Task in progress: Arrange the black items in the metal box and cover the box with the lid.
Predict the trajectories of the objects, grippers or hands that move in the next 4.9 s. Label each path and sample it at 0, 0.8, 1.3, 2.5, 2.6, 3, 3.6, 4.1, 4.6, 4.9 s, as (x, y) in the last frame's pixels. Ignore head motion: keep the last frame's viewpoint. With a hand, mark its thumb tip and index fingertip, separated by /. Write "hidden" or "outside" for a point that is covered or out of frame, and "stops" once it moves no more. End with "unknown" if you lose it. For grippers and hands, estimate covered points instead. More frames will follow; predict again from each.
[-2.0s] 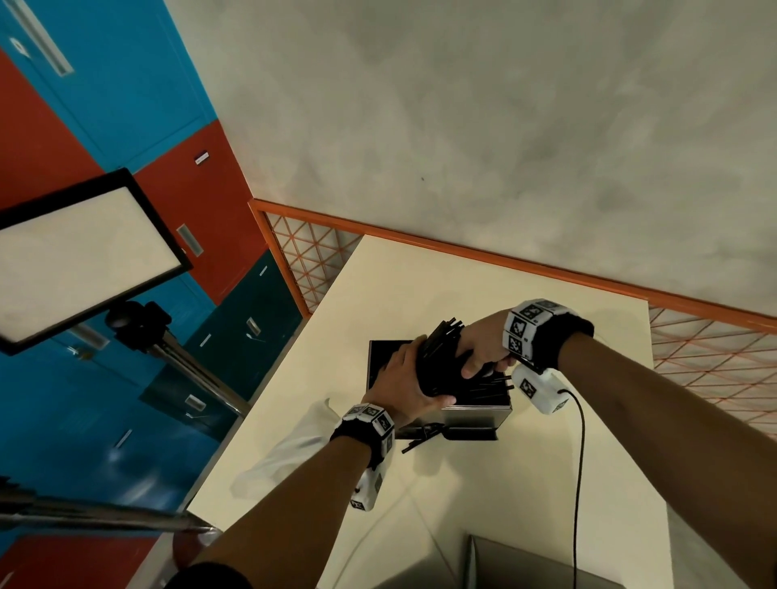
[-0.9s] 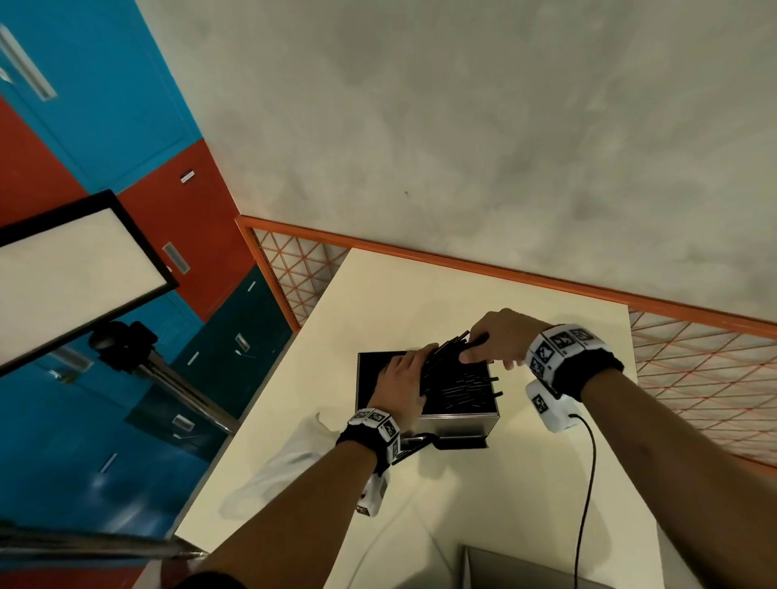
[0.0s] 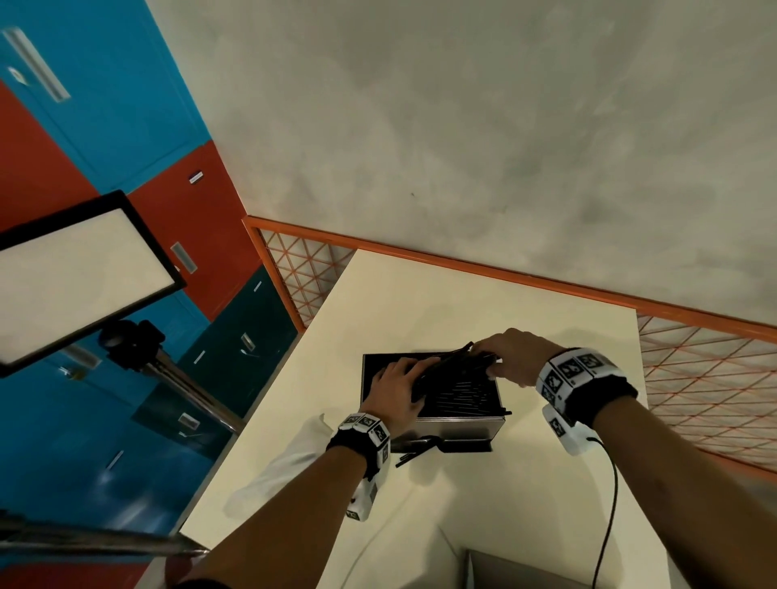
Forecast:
bundle of black straws: (454, 383) (460, 382) (444, 382) (446, 355) stops
small bunch of black straws: (415, 454) (415, 454) (415, 454) (412, 442) (412, 443) (413, 446) (414, 456) (419, 453) (441, 447) (450, 448)
left hand: (425, 396)/(436, 355) (430, 401)/(456, 348) (445, 416)/(431, 356) (436, 392)/(428, 342) stops
right hand: (493, 369)/(477, 368) (519, 337)/(500, 339) (475, 351)/(477, 342) (454, 460)/(438, 434) (452, 459)/(440, 439) (449, 457)/(444, 448) (439, 439)/(441, 442) (431, 444)/(425, 434) (445, 452)/(438, 443) (454, 453)/(444, 447)

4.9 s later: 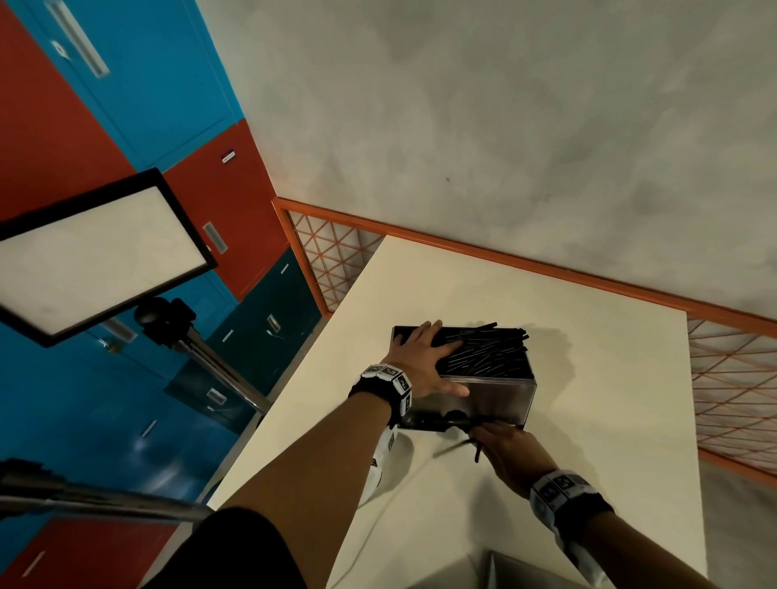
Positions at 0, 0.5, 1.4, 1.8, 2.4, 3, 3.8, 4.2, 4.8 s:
bundle of black straws: (478, 352) (482, 359) (477, 381) (462, 390) (475, 381) (472, 379) (472, 382) (471, 391) (464, 408)
metal box: (464, 378) (464, 378) (464, 378) (464, 378) (464, 378) (463, 394) (463, 394) (462, 400) (463, 409)
small bunch of black straws: (478, 447) (427, 463) (557, 360) (501, 361) hidden hidden hidden hidden hidden
left hand: (466, 391)/(460, 340) (465, 400)/(460, 346) (472, 417)/(459, 348) (459, 377)/(460, 372) (471, 410)/(450, 352) (467, 406)/(454, 348) (475, 415)/(461, 350) (477, 434)/(462, 365) (475, 454)/(458, 406)
right hand: (482, 452)/(471, 445) (444, 472)/(432, 468) (534, 366)/(530, 365) (480, 364)/(479, 364) (518, 350)/(516, 344) (508, 352)/(514, 339) (514, 353)/(516, 342) (496, 375)/(500, 357) (472, 411)/(475, 410)

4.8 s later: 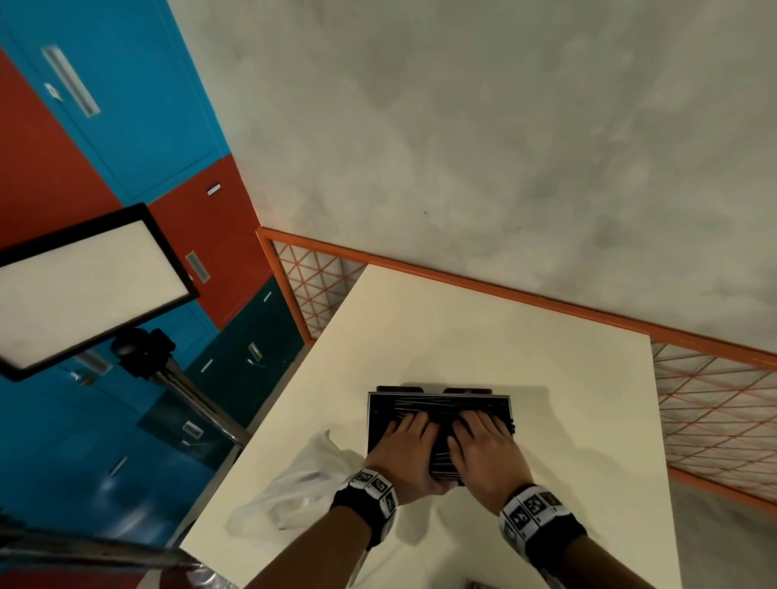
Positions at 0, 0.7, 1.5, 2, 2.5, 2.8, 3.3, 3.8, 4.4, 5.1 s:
left hand: (455, 481)/(438, 432) (453, 483)/(436, 434) (455, 478)/(436, 420) (459, 459)/(440, 384) (460, 457)/(441, 402) (460, 462)/(440, 406) (461, 470)/(436, 416) (454, 483)/(435, 427) stops
right hand: (450, 437)/(454, 436) (460, 419)/(477, 411) (458, 423)/(466, 418) (470, 406)/(454, 394) (484, 383)/(479, 384) (463, 400)/(456, 408) (462, 425)/(464, 430) (438, 421)/(434, 411) (436, 416)/(434, 398) (439, 418)/(433, 399)

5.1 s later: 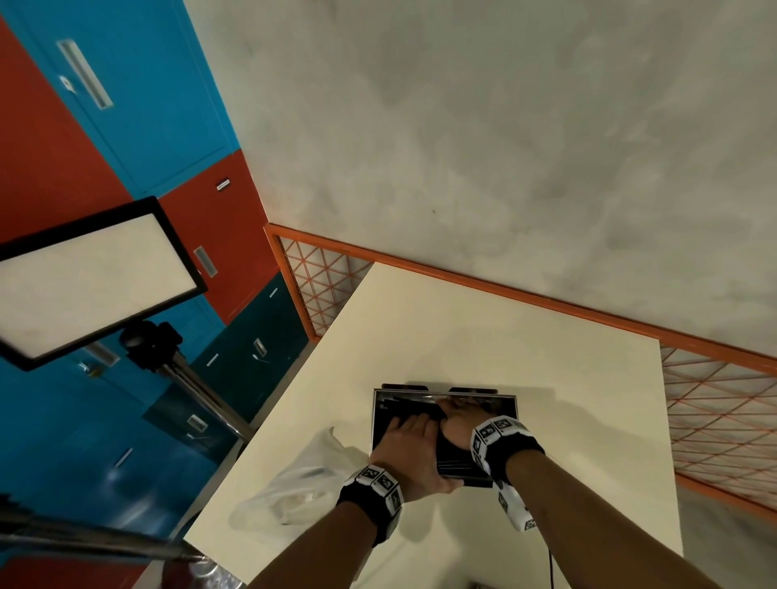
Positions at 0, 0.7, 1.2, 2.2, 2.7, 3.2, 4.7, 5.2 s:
left hand: (460, 482)/(437, 427) (463, 477)/(441, 419) (461, 472)/(441, 410) (458, 484)/(443, 424) (459, 484)/(438, 423) (460, 492)/(439, 424) (447, 484)/(438, 429) (446, 483)/(436, 433)
right hand: (445, 417)/(439, 399) (448, 414)/(446, 416) (445, 414)/(449, 416) (457, 421)/(463, 429) (443, 416)/(442, 415) (442, 423)/(435, 412) (453, 490)/(448, 434) (451, 487)/(449, 435)

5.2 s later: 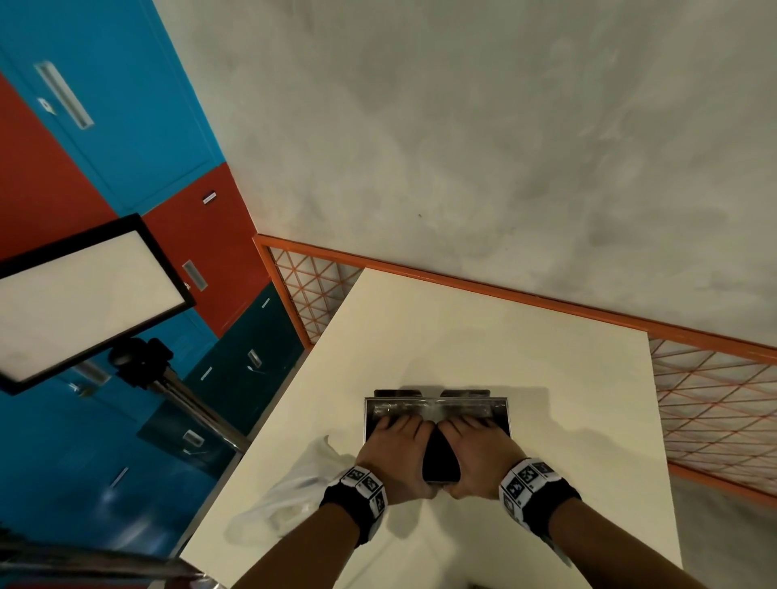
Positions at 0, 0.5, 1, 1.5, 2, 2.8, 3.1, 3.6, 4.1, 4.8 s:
bundle of black straws: (438, 449) (438, 448) (439, 445) (438, 440) (437, 436) (438, 441) (438, 445) (438, 439) (438, 436) (435, 432)
left hand: (440, 486)/(429, 436) (438, 486)/(429, 434) (438, 487)/(427, 437) (439, 478)/(427, 440) (439, 478)/(430, 436) (441, 485)/(428, 442) (439, 488)/(429, 453) (439, 483)/(430, 442) (441, 478)/(428, 441) (439, 475)/(429, 430)
right hand: (444, 490)/(442, 438) (445, 491)/(441, 434) (446, 494)/(447, 444) (444, 485)/(442, 436) (448, 481)/(443, 432) (448, 488)/(447, 447) (449, 499)/(450, 463) (449, 485)/(447, 449) (449, 488)/(450, 454) (448, 484)/(440, 431)

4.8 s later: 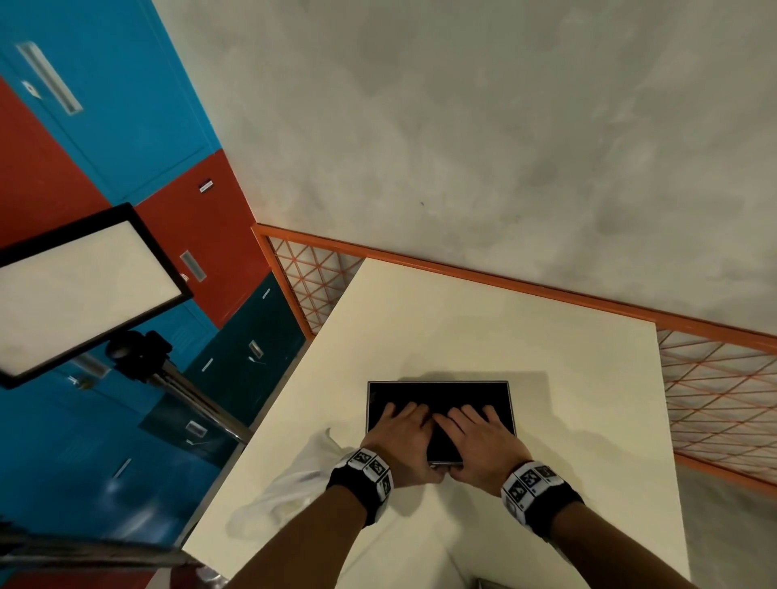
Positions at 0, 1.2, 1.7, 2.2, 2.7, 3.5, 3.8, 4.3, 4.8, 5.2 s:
left hand: (442, 471)/(432, 424) (441, 471)/(430, 427) (443, 468)/(430, 424) (434, 464)/(423, 442) (427, 473)/(430, 451) (429, 482)/(426, 467) (432, 479)/(427, 474) (431, 476)/(432, 451) (429, 478)/(425, 458) (427, 480)/(429, 459)
right hand: (452, 479)/(443, 425) (452, 476)/(453, 442) (453, 475)/(447, 446) (447, 472)/(441, 438) (454, 476)/(448, 459) (455, 484)/(459, 472) (460, 475)/(462, 476) (455, 498)/(439, 457) (450, 491)/(440, 464) (454, 490)/(437, 466)

